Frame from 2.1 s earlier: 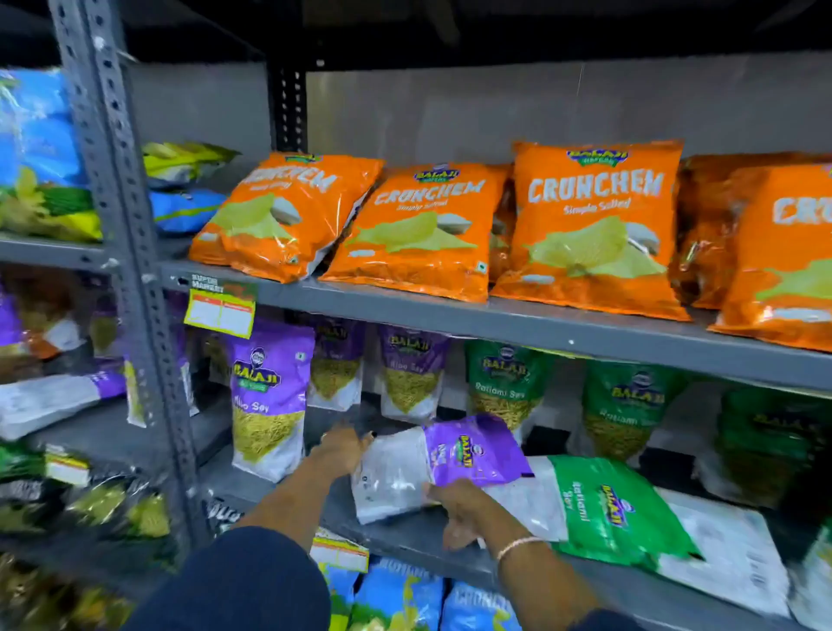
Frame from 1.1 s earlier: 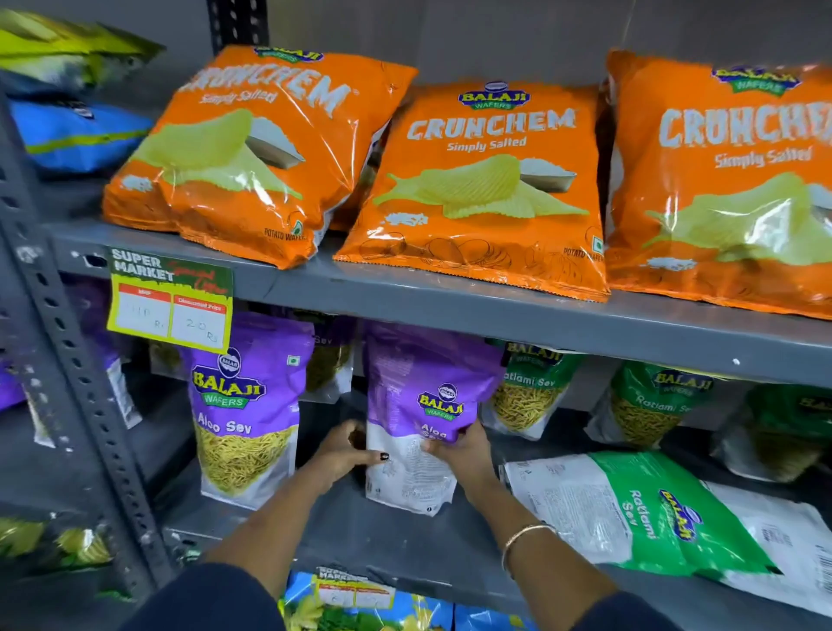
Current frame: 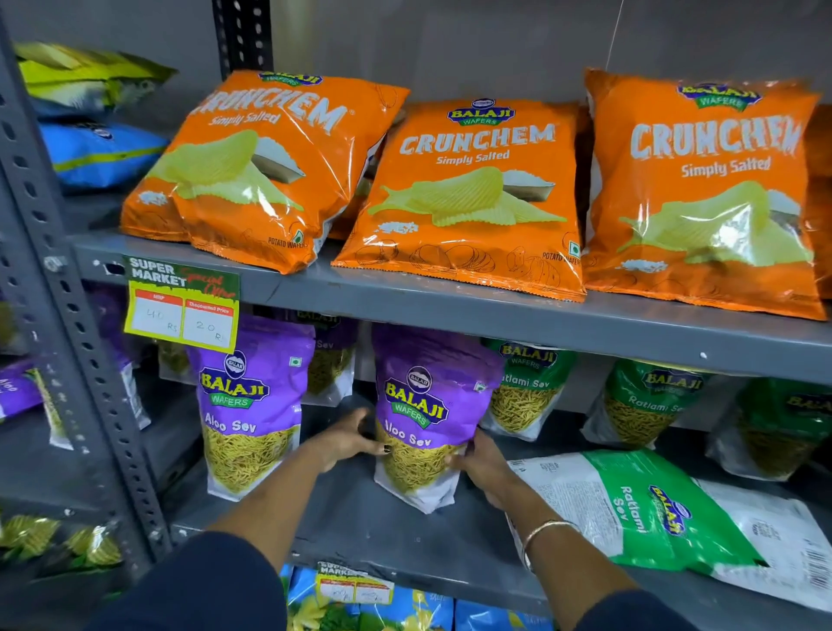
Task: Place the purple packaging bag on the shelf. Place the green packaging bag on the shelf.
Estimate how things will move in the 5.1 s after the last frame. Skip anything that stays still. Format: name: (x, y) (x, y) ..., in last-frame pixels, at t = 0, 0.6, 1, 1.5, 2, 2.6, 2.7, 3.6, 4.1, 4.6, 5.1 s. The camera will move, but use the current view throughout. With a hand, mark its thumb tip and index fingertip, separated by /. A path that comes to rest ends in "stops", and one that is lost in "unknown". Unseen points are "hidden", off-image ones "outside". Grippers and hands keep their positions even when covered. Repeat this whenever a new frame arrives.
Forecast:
green Ratlami Sev bag: (621, 513) (621, 513) (601, 503) (604, 510) (585, 469) (566, 462) (564, 468) (573, 480) (571, 476) stops
green Ratlami Sev bag: (767, 540) (767, 540) (767, 540) (767, 540) (767, 540) (767, 540) (767, 540) (767, 540) (767, 540) (767, 540) (744, 536)
left hand: (387, 455)/(376, 418) (403, 479)/(383, 461) (515, 466)/(499, 479) (532, 504)/(511, 473) (528, 546)/(494, 466) (506, 522)/(507, 494) (506, 519)/(512, 486) (527, 550)/(534, 495) (532, 538)/(510, 475) (540, 524)/(518, 470) (671, 578)/(665, 616)
right hand: (439, 467)/(448, 431) (461, 450)/(477, 433) (572, 501)/(589, 566) (559, 531)/(567, 547) (568, 559)/(583, 532) (595, 543)/(625, 548) (598, 548)/(621, 554) (581, 581)/(601, 528) (605, 563)/(618, 507) (587, 553)/(605, 507) (714, 493)/(717, 481)

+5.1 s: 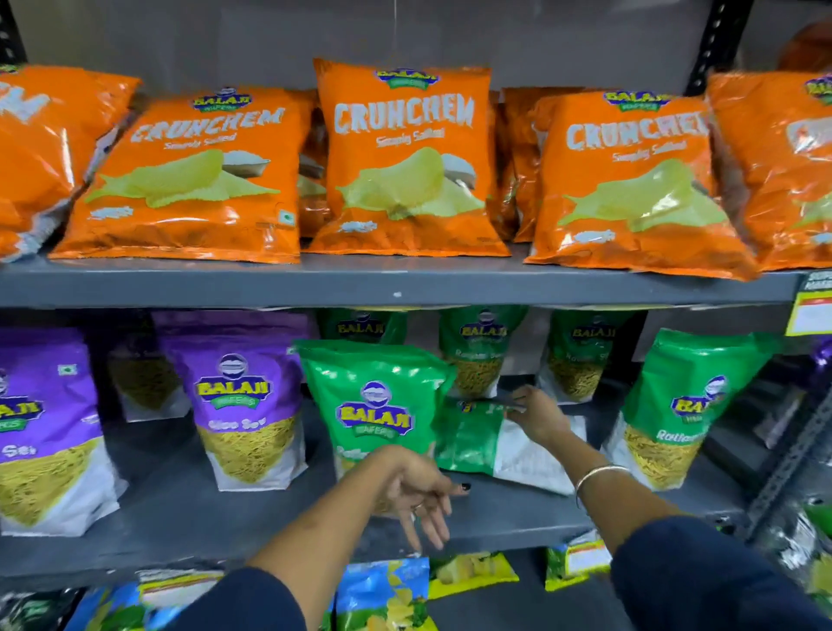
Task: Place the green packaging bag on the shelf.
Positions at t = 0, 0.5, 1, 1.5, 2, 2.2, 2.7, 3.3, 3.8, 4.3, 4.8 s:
green Ratlami Sev bag: (507, 442) (567, 416) (566, 402) (543, 393) (542, 395) (541, 394) (545, 390) (543, 399) (546, 411) (548, 411) (537, 412)
left hand: (458, 492)/(450, 524) (513, 441)/(511, 453) (512, 435)/(480, 419) (486, 431)/(464, 392) (519, 442)/(491, 398) (510, 436)/(485, 390) (514, 427)/(481, 391) (513, 450)/(488, 414) (523, 465)/(479, 419) (535, 472)/(493, 427) (529, 474)/(483, 430)
right hand: (505, 416)/(512, 406) (527, 426)/(537, 426) (541, 439)/(536, 417) (525, 440)/(551, 417) (518, 466)/(533, 432) (530, 453)/(539, 424) (569, 423)/(564, 424) (543, 439)/(544, 411) (555, 385)/(551, 373) (557, 451)/(556, 428) (552, 467)/(554, 447)

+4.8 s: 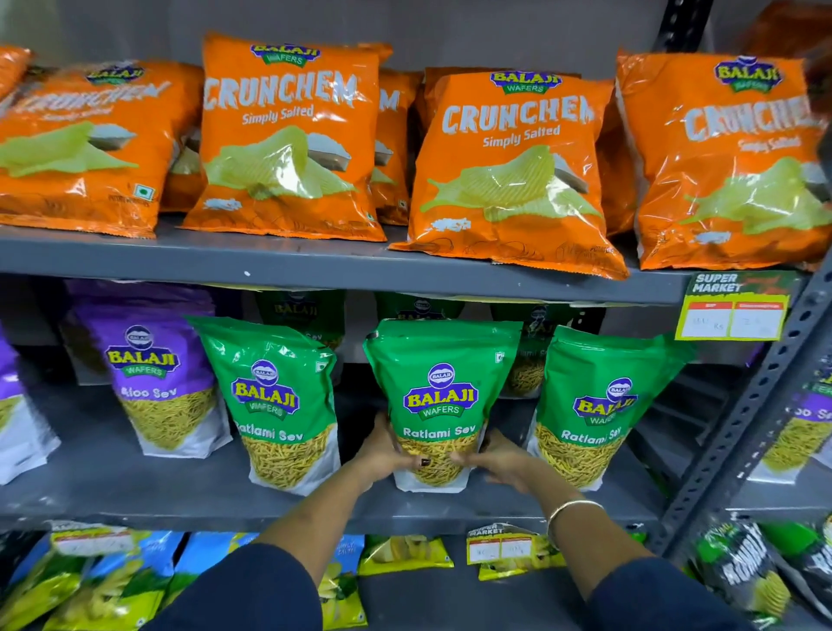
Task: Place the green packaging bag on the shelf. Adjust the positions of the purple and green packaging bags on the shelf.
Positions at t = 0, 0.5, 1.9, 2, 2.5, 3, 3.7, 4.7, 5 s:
purple Aloo Sev bag: (156, 375) (156, 375) (147, 380) (124, 390) (122, 396) (117, 395) (117, 395) (94, 387) (81, 388)
green Ratlami Sev bag: (274, 406) (286, 408) (259, 401) (259, 401) (259, 401) (259, 401) (255, 404) (268, 399) (268, 399)
left hand: (425, 466)/(395, 419) (271, 483)/(251, 460) (133, 432)/(131, 403) (119, 445)/(117, 405) (107, 457)/(99, 422) (219, 476)/(221, 469) (259, 470)/(246, 422) (90, 452)/(85, 420) (99, 465)/(67, 451)
right hand: (448, 460)/(466, 441) (319, 485)/(346, 457) (140, 447)/(198, 409) (129, 457)/(174, 415) (108, 467)/(170, 428) (284, 502)/(288, 492) (294, 343)/(300, 334) (106, 440)/(157, 414) (140, 463)/(188, 450)

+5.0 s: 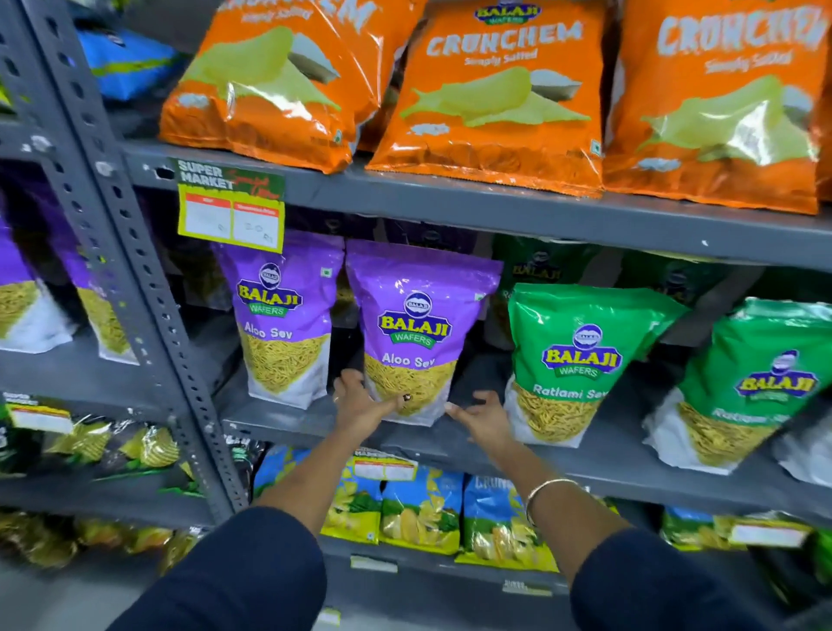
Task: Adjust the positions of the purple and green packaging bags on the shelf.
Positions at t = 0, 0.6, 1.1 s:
purple Aloo Sev bag: (415, 334) (431, 343) (431, 343)
green Ratlami Sev bag: (577, 364) (572, 370) (548, 373)
left hand: (404, 404)/(366, 387) (552, 413)/(519, 373) (539, 429)/(485, 394)
right hand: (443, 408)/(466, 400) (581, 421)/(591, 393) (583, 430)/(598, 415)

